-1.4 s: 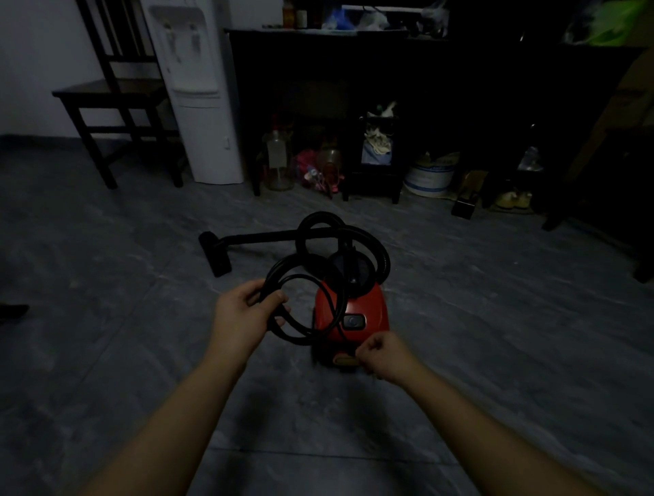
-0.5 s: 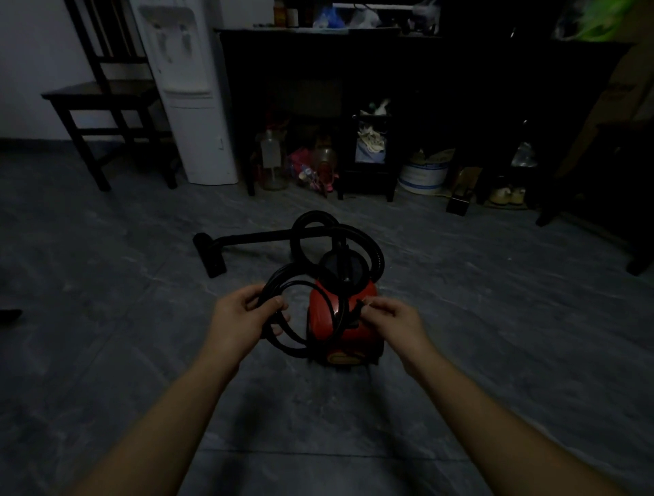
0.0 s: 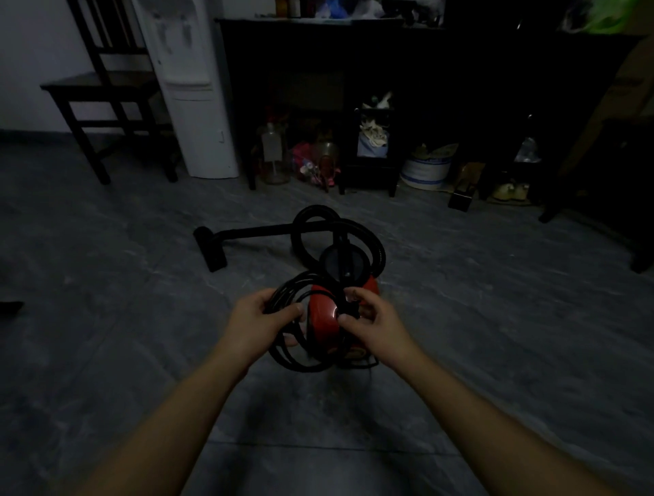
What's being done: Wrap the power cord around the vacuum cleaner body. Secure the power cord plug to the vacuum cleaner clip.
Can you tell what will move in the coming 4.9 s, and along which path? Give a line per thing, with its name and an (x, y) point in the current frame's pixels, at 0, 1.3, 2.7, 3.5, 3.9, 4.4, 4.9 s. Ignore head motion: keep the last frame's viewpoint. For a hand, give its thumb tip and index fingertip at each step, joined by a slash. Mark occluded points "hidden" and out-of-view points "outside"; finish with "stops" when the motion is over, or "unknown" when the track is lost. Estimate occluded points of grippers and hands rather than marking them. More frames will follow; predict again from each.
black coiled power cord with plug: (311, 321) (318, 346) (358, 349) (351, 381) (347, 365) (345, 366) (344, 381)
left hand: (300, 306)/(300, 302) (305, 319)/(297, 319) (342, 336)/(338, 326) (334, 361)/(336, 354) (328, 340)/(331, 331) (327, 348)/(326, 342) (326, 363)/(323, 357)
right hand: (338, 316)/(342, 289) (334, 306)/(327, 305) (372, 317)/(372, 307) (372, 358)/(377, 353) (364, 340)/(369, 336) (363, 345)/(368, 343) (364, 359)/(369, 360)

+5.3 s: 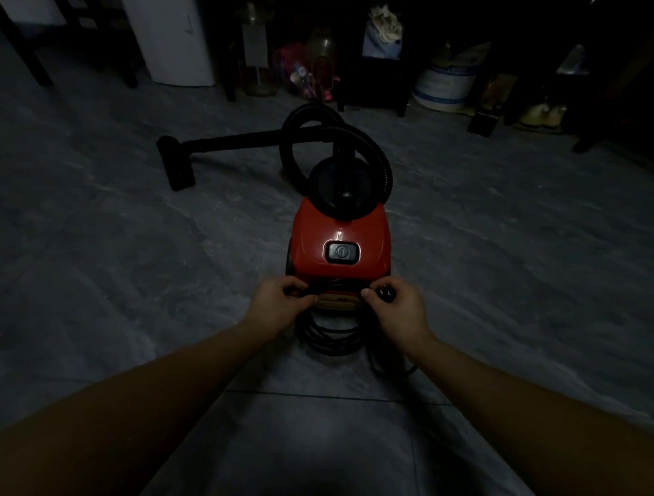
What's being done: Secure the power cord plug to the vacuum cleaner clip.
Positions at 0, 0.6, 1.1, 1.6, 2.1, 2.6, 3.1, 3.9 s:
left hand: (314, 299)/(308, 291) (315, 292)/(308, 290) (316, 286)/(306, 294) (316, 286)/(307, 296) (316, 289)/(305, 301) (316, 287)/(308, 298) (316, 286)/(310, 296) (324, 276)/(304, 300)
right hand: (364, 289)/(368, 290) (361, 292)/(364, 294) (363, 292)/(365, 297) (364, 292)/(367, 295) (366, 293)/(368, 298) (366, 292)/(369, 298) (363, 294)/(367, 298) (358, 275)/(365, 295)

